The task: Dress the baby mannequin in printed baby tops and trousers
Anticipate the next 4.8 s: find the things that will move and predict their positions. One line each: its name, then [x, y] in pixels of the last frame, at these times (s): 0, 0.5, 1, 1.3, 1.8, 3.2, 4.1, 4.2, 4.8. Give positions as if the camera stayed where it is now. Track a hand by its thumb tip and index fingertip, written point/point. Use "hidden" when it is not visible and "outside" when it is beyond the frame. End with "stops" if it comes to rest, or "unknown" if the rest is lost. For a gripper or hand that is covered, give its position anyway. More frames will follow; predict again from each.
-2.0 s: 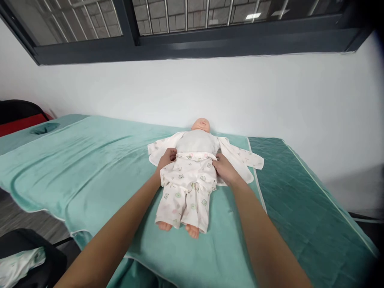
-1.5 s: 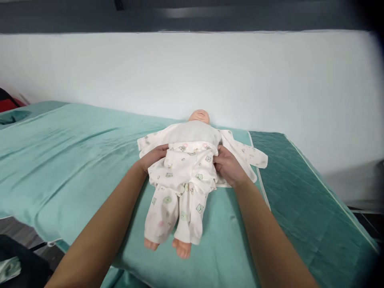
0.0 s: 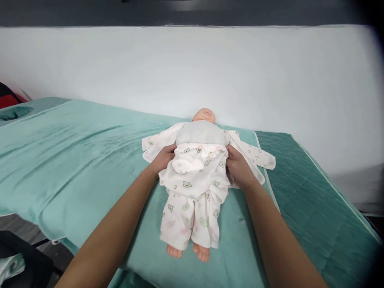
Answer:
printed white baby trousers: [194, 187] [194, 189] [193, 193] [193, 193] [193, 192] [194, 183] stops
left hand: [183, 156]/[186, 152] [180, 152]/[176, 145] [184, 154]/[182, 149] [187, 158]/[186, 154] [187, 152]/[180, 153] [185, 131]/[181, 136] [180, 138]/[178, 142] [179, 141]/[178, 143] [179, 145]/[182, 144]
right hand: [222, 162]/[220, 154] [223, 159]/[224, 151] [216, 157]/[219, 153] [211, 161]/[218, 159] [213, 149]/[217, 154] [213, 136]/[217, 141] [219, 146]/[222, 154] [219, 149]/[221, 158] [218, 148]/[218, 145]

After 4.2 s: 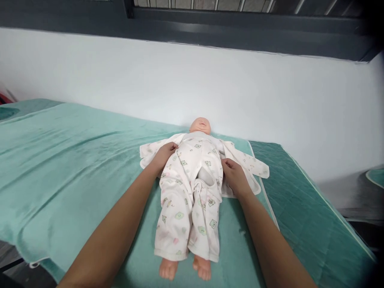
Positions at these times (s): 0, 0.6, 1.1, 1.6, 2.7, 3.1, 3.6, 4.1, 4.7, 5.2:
left hand: [179, 150]/[178, 151] [180, 154]/[183, 153] [180, 150]/[180, 152] [177, 163]/[183, 153] [180, 159]/[182, 156] [181, 159]/[181, 156] [187, 159]/[189, 155] [188, 156]/[191, 149] [189, 148]/[191, 148] [185, 152]/[186, 151]
right hand: [219, 158]/[220, 168] [218, 158]/[218, 155] [218, 155]/[218, 158] [216, 162]/[216, 165] unknown

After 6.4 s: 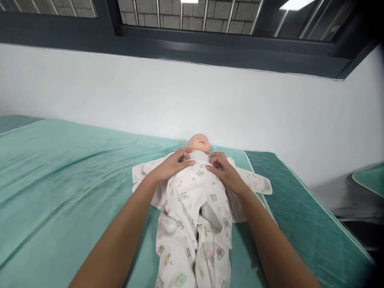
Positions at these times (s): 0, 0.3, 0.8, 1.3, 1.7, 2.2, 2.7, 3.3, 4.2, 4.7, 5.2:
printed white baby trousers: [195, 220] [194, 213] [196, 217] [196, 223] [196, 231] [194, 239] [195, 240] [199, 256] [198, 251] [198, 246] [199, 225]
left hand: [196, 161]/[189, 163] [192, 155]/[185, 159] [188, 155]/[188, 155] [180, 171]/[186, 160] [168, 203]/[173, 194] [165, 201]/[172, 196] [163, 201]/[171, 195] [163, 201]/[171, 195] [162, 200]/[170, 195] [162, 200]/[170, 193] [172, 208]/[179, 204]
right hand: [207, 166]/[210, 166] [207, 158]/[211, 165] [206, 154]/[207, 156] [220, 175]/[214, 163] [237, 285]/[236, 253] outside outside outside outside outside [234, 232]/[224, 221]

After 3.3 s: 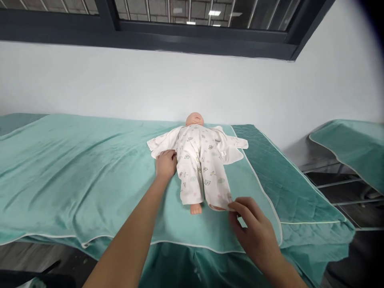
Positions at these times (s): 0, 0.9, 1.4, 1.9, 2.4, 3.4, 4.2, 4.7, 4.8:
left hand: [174, 157]/[178, 154] [173, 157]/[178, 154] [173, 156]/[177, 153] [181, 159]/[185, 159] [177, 148]/[177, 160] [173, 155]/[169, 160] [176, 156]/[177, 156] stops
right hand: [232, 210]/[226, 205] [200, 206]/[195, 207] [198, 216]/[188, 216] [221, 165]/[214, 162] [218, 162]/[217, 168] [222, 163]/[227, 171] [202, 203]/[195, 203] [195, 214]/[191, 217] [195, 214]/[192, 218]

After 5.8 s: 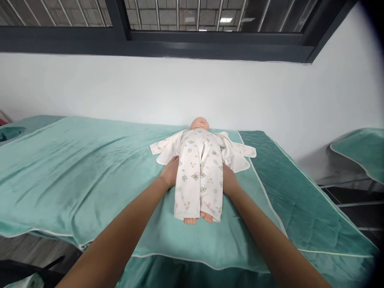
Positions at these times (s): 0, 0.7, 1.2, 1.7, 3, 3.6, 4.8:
left hand: [189, 172]/[192, 164] [184, 175]/[187, 170] [178, 173]/[180, 169] [169, 164]/[169, 167] [166, 163]/[166, 166] stops
right hand: [211, 172]/[206, 166] [211, 175]/[208, 171] [215, 180]/[210, 180] [238, 164]/[241, 160] [216, 139]/[215, 146] [199, 143]/[199, 136] [217, 175]/[215, 171]

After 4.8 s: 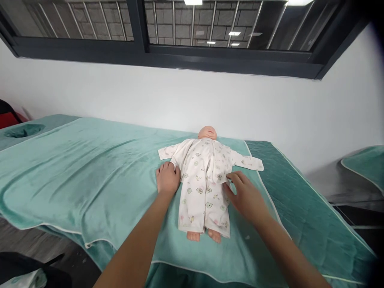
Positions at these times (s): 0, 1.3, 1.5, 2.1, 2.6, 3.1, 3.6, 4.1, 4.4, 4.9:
left hand: [176, 167]/[175, 168] [195, 146]/[197, 148] [203, 136]/[206, 137] [206, 135]/[206, 138] [207, 135]/[208, 136] [208, 136]/[209, 135] [207, 139]/[208, 135] [206, 138]/[210, 138] [206, 138]/[210, 138] [209, 145]/[209, 146]
right hand: [227, 183]/[225, 179] [211, 139]/[215, 144] [215, 141]/[217, 145] [212, 135]/[211, 139] [212, 136]/[208, 136] [208, 139]/[208, 140] [208, 141]/[208, 139] [215, 140]/[209, 140] [214, 146]/[210, 141] [213, 148]/[213, 149]

